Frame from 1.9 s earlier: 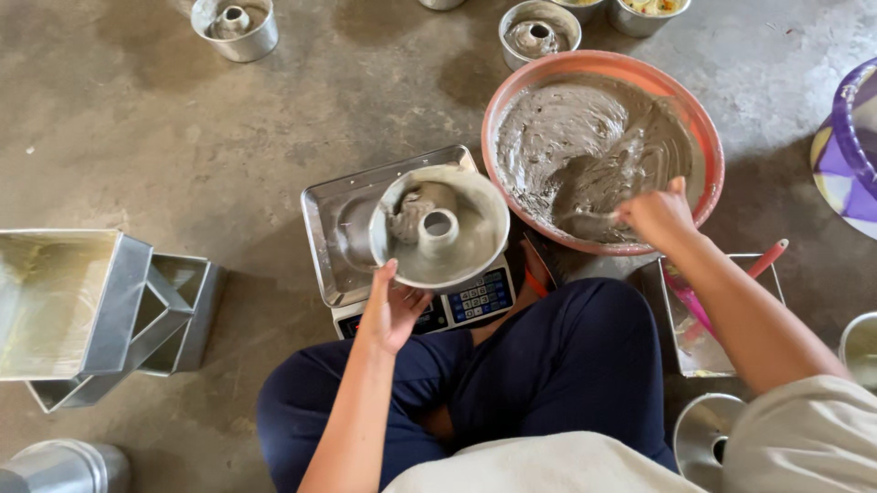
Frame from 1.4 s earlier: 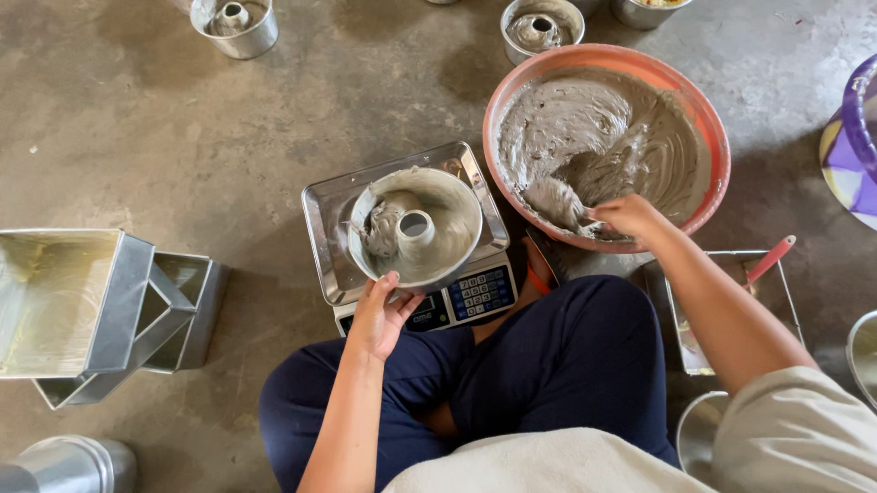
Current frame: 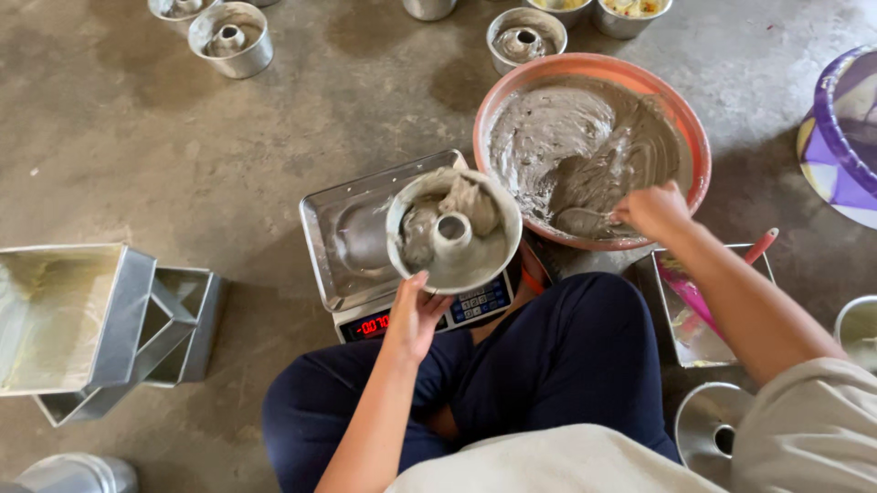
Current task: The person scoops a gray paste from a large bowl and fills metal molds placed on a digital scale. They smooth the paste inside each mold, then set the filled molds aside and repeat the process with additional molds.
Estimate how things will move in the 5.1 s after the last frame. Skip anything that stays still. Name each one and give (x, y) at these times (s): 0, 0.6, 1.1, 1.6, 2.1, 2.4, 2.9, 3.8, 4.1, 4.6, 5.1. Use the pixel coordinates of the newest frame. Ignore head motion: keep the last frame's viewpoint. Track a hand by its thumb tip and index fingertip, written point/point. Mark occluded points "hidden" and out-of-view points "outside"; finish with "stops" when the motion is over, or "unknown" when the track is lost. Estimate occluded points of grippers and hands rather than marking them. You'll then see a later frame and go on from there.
round metal tube mold: (454, 230) (435, 249) (437, 238) (456, 219) (406, 238) (411, 220) stops
white batter spoon: (592, 219) (622, 172) (551, 188) (491, 161) (447, 181) (584, 108) (640, 206) (556, 182) (541, 195) (447, 184) (579, 127)
left hand: (419, 278)/(424, 271) (391, 293)/(402, 290) (406, 285)/(411, 280) (460, 256)/(448, 253) (410, 266)/(408, 268) (411, 286)/(394, 277) (323, 308)/(311, 295) (338, 286)/(331, 272) (334, 289)/(328, 274) (346, 284)/(339, 271) (332, 289)/(325, 276)
right hand: (620, 204)/(619, 207) (647, 185)/(647, 186) (568, 194)/(569, 204) (521, 157)/(533, 159) (468, 195)/(469, 199) (596, 175)/(595, 161) (679, 239)/(671, 228) (587, 187)/(574, 187) (572, 190)/(557, 193) (483, 228)/(476, 217) (601, 180)/(596, 161)

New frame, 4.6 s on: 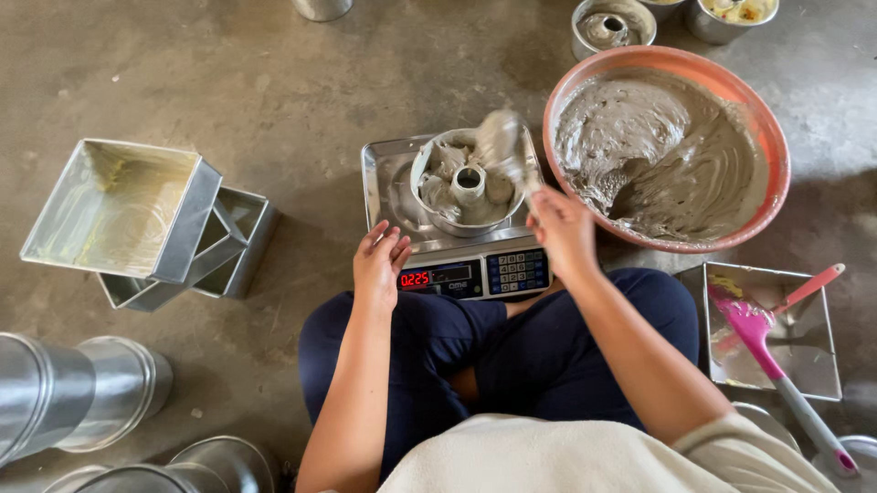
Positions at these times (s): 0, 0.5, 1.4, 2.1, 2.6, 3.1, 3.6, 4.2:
white batter spoon: (510, 153) (661, 113) (625, 186) (463, 201) (663, 181) (464, 191) (443, 173) (466, 131)
left hand: (392, 237)/(386, 224) (378, 238)/(372, 225) (398, 235)/(394, 223) (432, 227)/(425, 218) (415, 231)/(410, 222) (429, 199)/(426, 194) (437, 199)/(428, 187) (447, 237)/(436, 235)
right hand: (537, 203)/(531, 192) (672, 170)/(671, 150) (667, 207)/(654, 199) (491, 212)/(489, 205) (683, 189)/(677, 188) (486, 173)/(486, 173) (458, 173)/(454, 158) (476, 110)/(493, 89)

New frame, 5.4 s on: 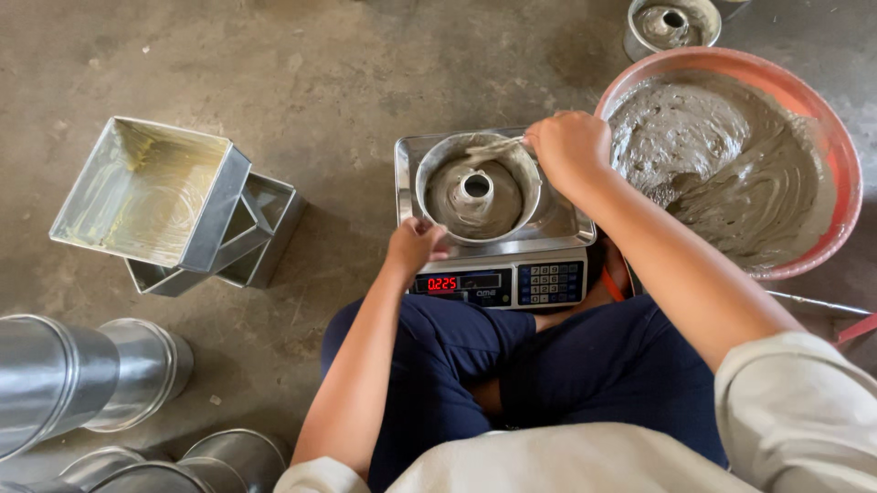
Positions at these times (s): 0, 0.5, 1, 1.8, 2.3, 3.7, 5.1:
round metal tube mold: (477, 188) (471, 194) (343, 107) hidden hidden hidden hidden
white batter spoon: (499, 145) (533, 172) (592, 129) (629, 132) (632, 174) (478, 159) (344, 250)
round metal tube mold: hidden hidden hidden hidden outside outside (40, 489)
tall stack of round metal molds: (185, 474) (185, 474) (185, 474) (185, 474) (185, 474) (185, 474) (189, 456)
left hand: (440, 224)/(436, 226) (438, 235)/(444, 245) (328, 160)/(317, 157) (560, 90)/(572, 49) (486, 189)/(485, 174) (442, 244)/(439, 213) (291, 467)/(289, 461)
right hand: (529, 142)/(533, 143) (548, 182)/(544, 177) (626, 171)/(624, 160) (644, 175)/(648, 164) (636, 203)/(652, 190) (502, 193)/(509, 181) (382, 292)/(390, 275)

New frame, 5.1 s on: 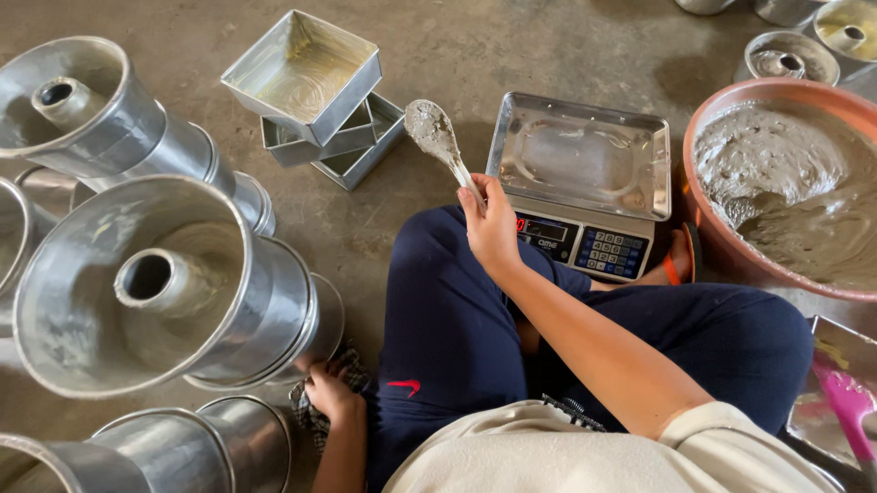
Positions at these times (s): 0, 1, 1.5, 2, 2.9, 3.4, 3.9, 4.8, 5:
white batter spoon: (443, 145) (463, 135) (462, 26) (400, 30) (727, 191) (712, 257) (728, 246) (760, 124) (699, 144)
round metal tube mold: (141, 285) (287, 128) (309, 119) (307, 122) (567, 198) (571, 194) (566, 195) (640, 206) (652, 207)
tall stack of round metal molds: (247, 312) (336, 206) (343, 187) stops
left hand: (318, 361)/(317, 359) (365, 273)/(367, 272) (186, 218)/(177, 195) (204, 137)/(214, 132) (518, 188)/(538, 191) (527, 182)/(539, 186) (527, 189)/(530, 194) (594, 197)/(587, 199) (602, 194)/(600, 200)
right hand: (462, 187)/(470, 182) (477, 176)/(485, 172) (482, 83)/(461, 99) (429, 84)/(414, 113) (741, 225)/(735, 229) (769, 267)/(748, 263) (772, 248)/(759, 247) (782, 160)/(784, 153) (772, 145)/(772, 144)

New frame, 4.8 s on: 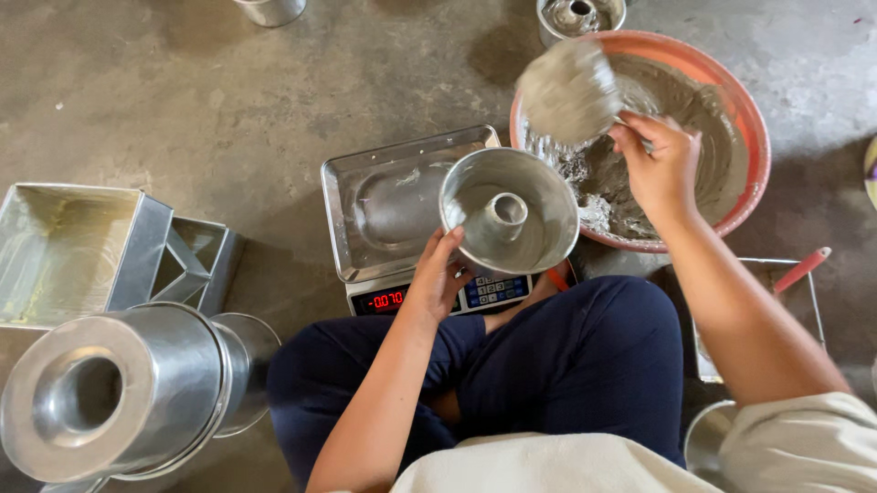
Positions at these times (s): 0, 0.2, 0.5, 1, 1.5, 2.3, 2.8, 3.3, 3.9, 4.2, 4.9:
white batter spoon: (582, 101) (528, 160) (516, 160) (622, 136) (596, 208) (528, 137) (517, 137) (637, 182) (597, 147) (549, 88) (471, 149)
round metal tube mold: (508, 212) (519, 212) (519, 222) (474, 213) (440, 215) (502, 201) (485, 206) (446, 206) (438, 197) (463, 196) (450, 197)
left hand: (455, 233)/(455, 223) (461, 229)/(468, 222) (457, 235)/(459, 226) (427, 246)/(436, 237) (392, 255)/(403, 250) (468, 243)/(462, 233) (449, 243)/(440, 236) (416, 252)/(419, 234) (409, 246)/(415, 242) (437, 245)/(441, 240) (431, 252)/(430, 241)
right hand: (616, 134)/(616, 126) (595, 143)/(594, 141) (597, 140)/(573, 141) (650, 165)/(647, 161) (626, 217)/(628, 213) (577, 139)/(584, 138) (564, 149)/(563, 142) (666, 196)/(662, 200) (617, 174)/(608, 179) (607, 116)/(611, 105) (523, 141)/(512, 132)

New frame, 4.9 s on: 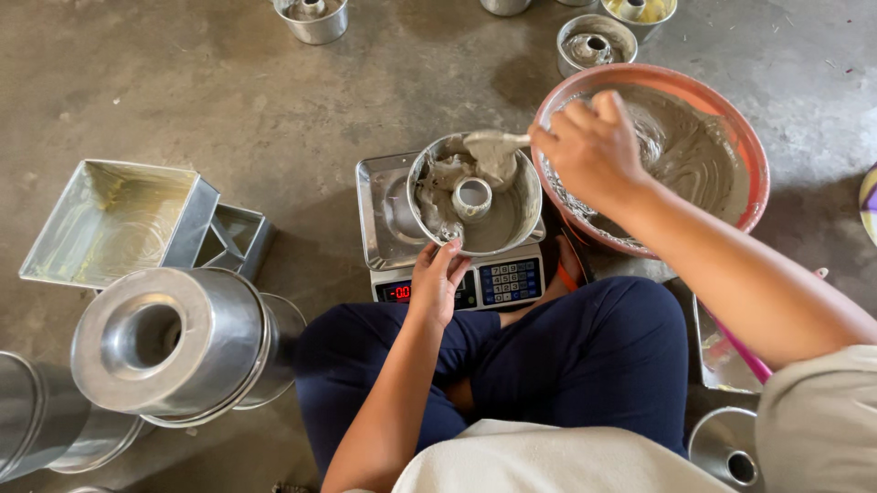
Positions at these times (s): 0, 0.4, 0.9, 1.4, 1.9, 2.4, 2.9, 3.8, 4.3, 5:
white batter spoon: (500, 145) (501, 137) (653, 91) (647, 223) (572, 143) (478, 192) (489, 163) (408, 190) (409, 193) (431, 151)
round metal tube mold: (473, 196) (451, 198) (452, 198) (435, 192) (438, 196) (438, 196) (438, 196) (445, 197) (457, 209) (431, 198)
left hand: (452, 245)/(451, 236) (435, 245)/(430, 241) (439, 246)/(426, 238) (427, 227)/(421, 227) (405, 241)/(393, 234) (371, 250)/(366, 240) (375, 229)/(370, 220) (405, 221)/(397, 202) (406, 212)/(404, 202) (397, 234)/(393, 232)
right hand: (547, 140)/(537, 133) (539, 151)/(543, 143) (677, 131)/(677, 119) (671, 216)/(676, 217) (602, 176)/(599, 166) (504, 226)/(490, 226) (521, 190)/(521, 162) (427, 185)/(418, 175) (412, 178)/(412, 165) (439, 136)/(445, 132)

